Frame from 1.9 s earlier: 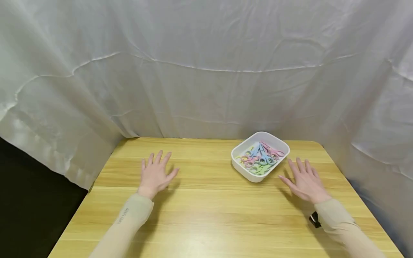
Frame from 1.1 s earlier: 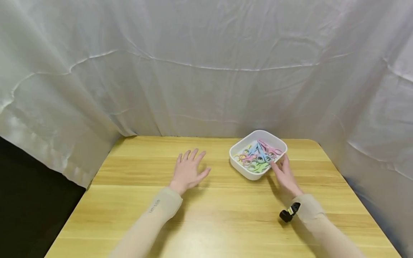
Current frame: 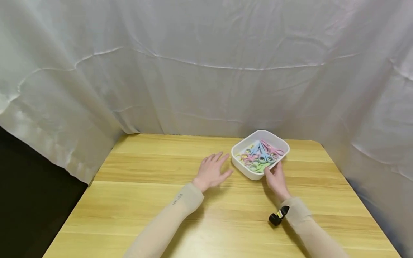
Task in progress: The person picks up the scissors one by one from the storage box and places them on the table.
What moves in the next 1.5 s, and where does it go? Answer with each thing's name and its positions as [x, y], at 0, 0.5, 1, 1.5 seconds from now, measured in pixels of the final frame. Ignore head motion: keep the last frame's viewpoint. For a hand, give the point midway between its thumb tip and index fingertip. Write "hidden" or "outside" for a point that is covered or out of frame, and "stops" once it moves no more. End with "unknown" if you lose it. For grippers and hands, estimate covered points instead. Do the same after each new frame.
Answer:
white plastic storage box: [260, 154] [257, 154] [249, 156] [243, 158]
light blue scissors: [264, 152] [260, 151] [252, 152] [245, 154]
pink scissors: [272, 148] [267, 147] [259, 147] [252, 148]
left hand: [232, 162] [234, 158] [230, 161] [223, 164]
right hand: [271, 161] [268, 161] [262, 163] [257, 165]

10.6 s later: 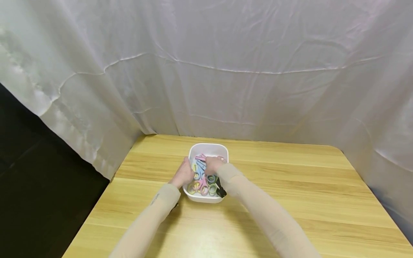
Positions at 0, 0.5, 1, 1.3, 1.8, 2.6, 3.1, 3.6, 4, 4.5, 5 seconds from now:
light blue scissors: [203, 164] [203, 163] [205, 162] [206, 162] [207, 162] [210, 158] [214, 157] [218, 155] [225, 156] [233, 156] [242, 157]
right hand: [208, 171] [208, 172] [208, 169] [210, 169] [208, 168] [209, 160] [213, 157] [219, 153] [226, 154] [234, 155] [242, 155]

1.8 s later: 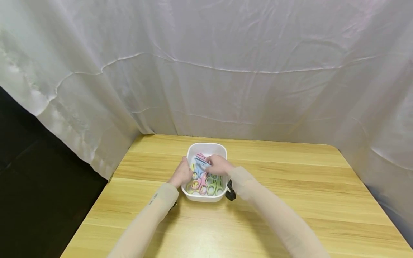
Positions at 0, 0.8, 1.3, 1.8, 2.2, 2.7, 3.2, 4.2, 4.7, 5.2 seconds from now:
light blue scissors: [205, 161] [208, 157] [212, 156] [217, 154] [224, 156] [232, 156] [240, 156] [246, 162] [247, 164] [246, 166]
right hand: [206, 168] [207, 159] [211, 157] [217, 153] [224, 153] [232, 154] [240, 155] [247, 161] [249, 163] [249, 164]

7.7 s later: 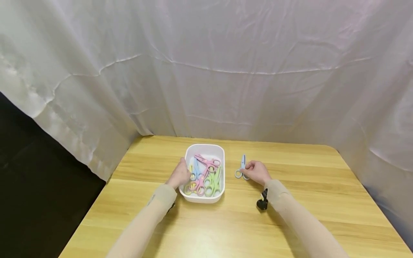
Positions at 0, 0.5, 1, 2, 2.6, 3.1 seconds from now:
right hand: [244, 170] [244, 170] [245, 169] [246, 170] [245, 161] [228, 153]

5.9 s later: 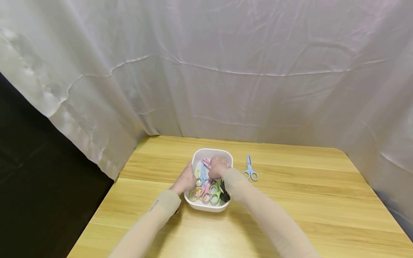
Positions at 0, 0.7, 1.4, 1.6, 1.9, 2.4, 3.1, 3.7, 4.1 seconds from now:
pink scissors: [209, 166] [210, 166] [212, 166] [212, 166] [212, 165] [213, 164] [215, 162] [219, 160] [222, 159]
right hand: [212, 172] [214, 168] [214, 174] [213, 174] [213, 173] [213, 168] [214, 161] [218, 158] [222, 158]

